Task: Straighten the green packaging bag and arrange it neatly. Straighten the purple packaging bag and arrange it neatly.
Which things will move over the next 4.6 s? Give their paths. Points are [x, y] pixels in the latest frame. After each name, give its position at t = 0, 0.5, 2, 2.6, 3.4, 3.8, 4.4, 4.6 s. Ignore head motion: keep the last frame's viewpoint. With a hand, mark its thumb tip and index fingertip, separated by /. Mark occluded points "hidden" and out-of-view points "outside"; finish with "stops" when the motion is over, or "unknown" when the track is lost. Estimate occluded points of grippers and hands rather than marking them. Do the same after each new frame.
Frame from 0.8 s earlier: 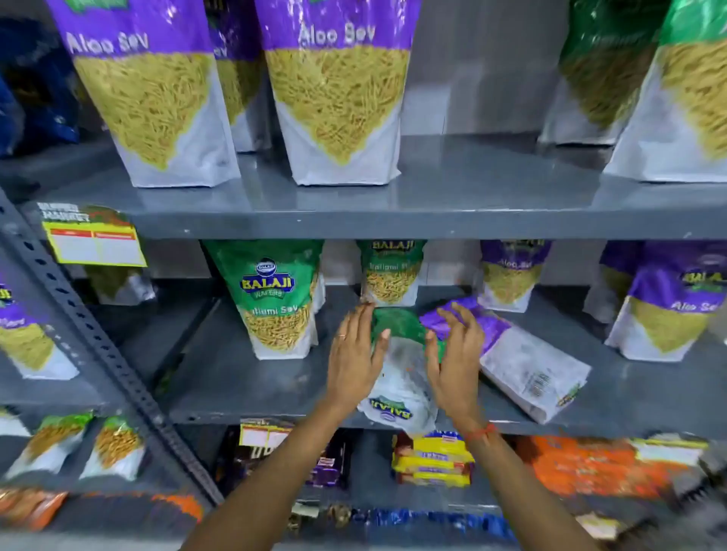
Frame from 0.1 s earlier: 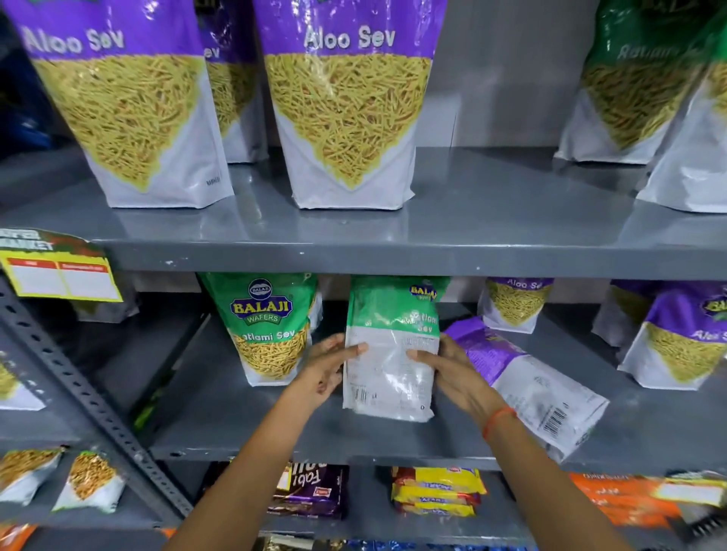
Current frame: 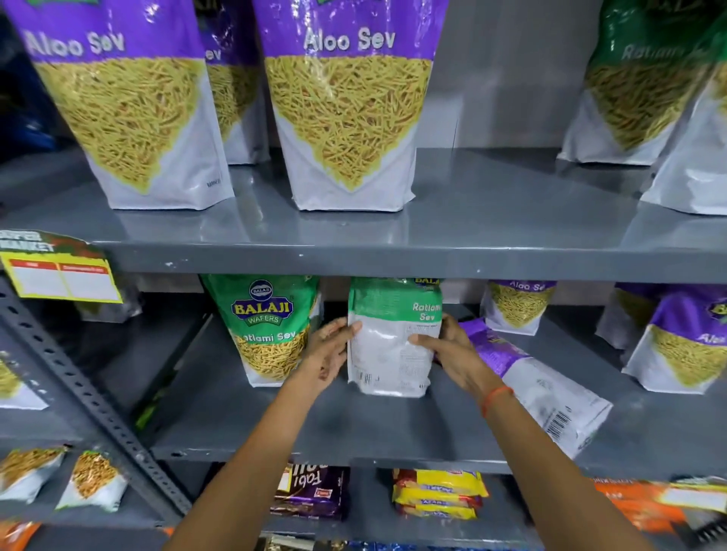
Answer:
green Balaji Ratlami Sev bag: [393, 336] [409, 337] [396, 327] stops
purple Balaji Aloo Sev bag: [536, 386] [536, 386] [530, 388] [559, 353] [562, 337] [545, 340] [566, 330] [566, 330]
left hand: [362, 335]/[361, 322] [401, 369]/[386, 358] [497, 384]/[484, 402] [522, 351]/[522, 348] [584, 374]/[552, 353] [528, 360]/[515, 339] [621, 379]/[576, 336] [688, 380]/[653, 338]
right hand: [411, 345]/[421, 322] [426, 378]/[425, 363] [542, 362]/[543, 365] [581, 355]/[577, 347] [571, 406]/[558, 381] [572, 373]/[587, 346] [633, 358]/[654, 325] [709, 370]/outside

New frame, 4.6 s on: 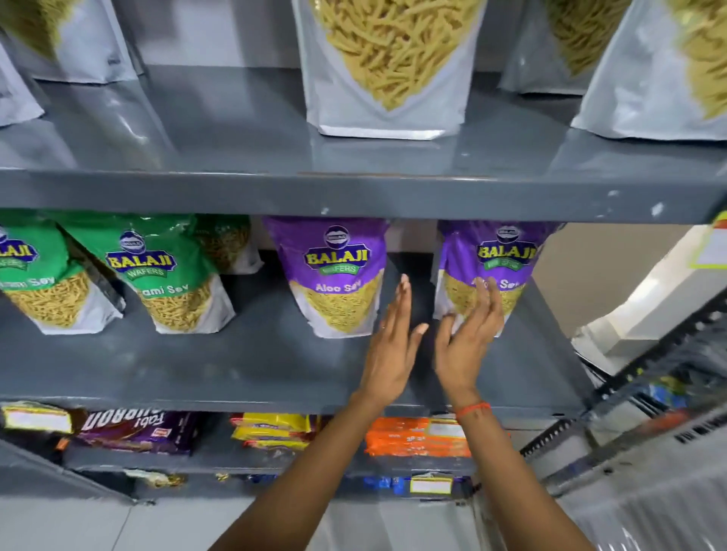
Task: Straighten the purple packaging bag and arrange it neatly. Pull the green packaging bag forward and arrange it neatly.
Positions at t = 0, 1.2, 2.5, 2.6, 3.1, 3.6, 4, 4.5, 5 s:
green Balaji Ratlami Sev bag: [157, 274] [157, 274] [157, 274] [157, 274] [157, 274] [157, 274] [177, 267] [155, 325] [152, 323]
purple Balaji Aloo Sev bag: [333, 276] [333, 276] [360, 313] [359, 316] [354, 319] stops
purple Balaji Aloo Sev bag: [491, 273] [514, 319] [541, 326] stops
left hand: [426, 322]/[403, 282] [489, 398]/[468, 365] [333, 386]/[324, 354] [333, 390]/[325, 358] [337, 397]/[324, 358] [159, 327]/[133, 298] [150, 326]/[141, 302] [124, 390]/[131, 370] [130, 388]/[134, 370]
right hand: [454, 313]/[482, 279] [527, 404]/[536, 361] [383, 395]/[384, 366] [382, 398]/[384, 367] [384, 380]/[394, 355] [209, 350]/[227, 314] [197, 334]/[228, 298] [173, 393]/[201, 368] [173, 395]/[200, 371]

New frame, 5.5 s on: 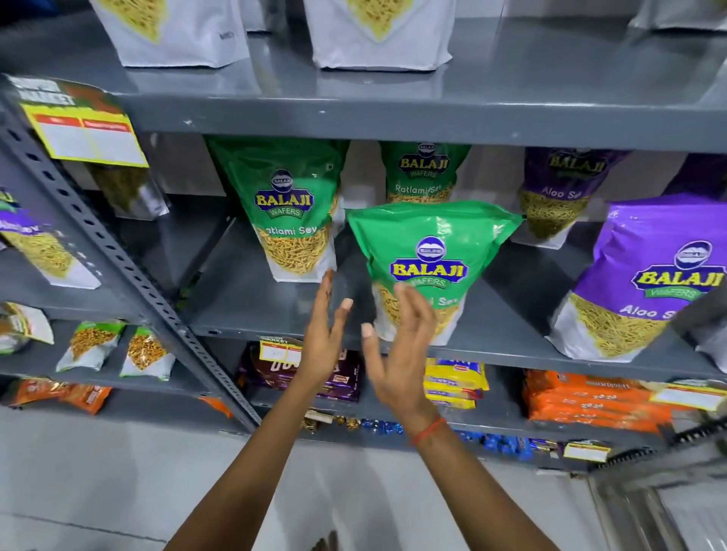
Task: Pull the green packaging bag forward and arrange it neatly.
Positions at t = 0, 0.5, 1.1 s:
green Balaji Ratlami Sev bag: [286, 209] [295, 214] [275, 251]
left hand: [348, 301]/[329, 269] [275, 267]/[272, 252] [251, 318]/[248, 297]
right hand: [370, 318]/[399, 278] [304, 276]/[326, 248] [286, 321]/[308, 301]

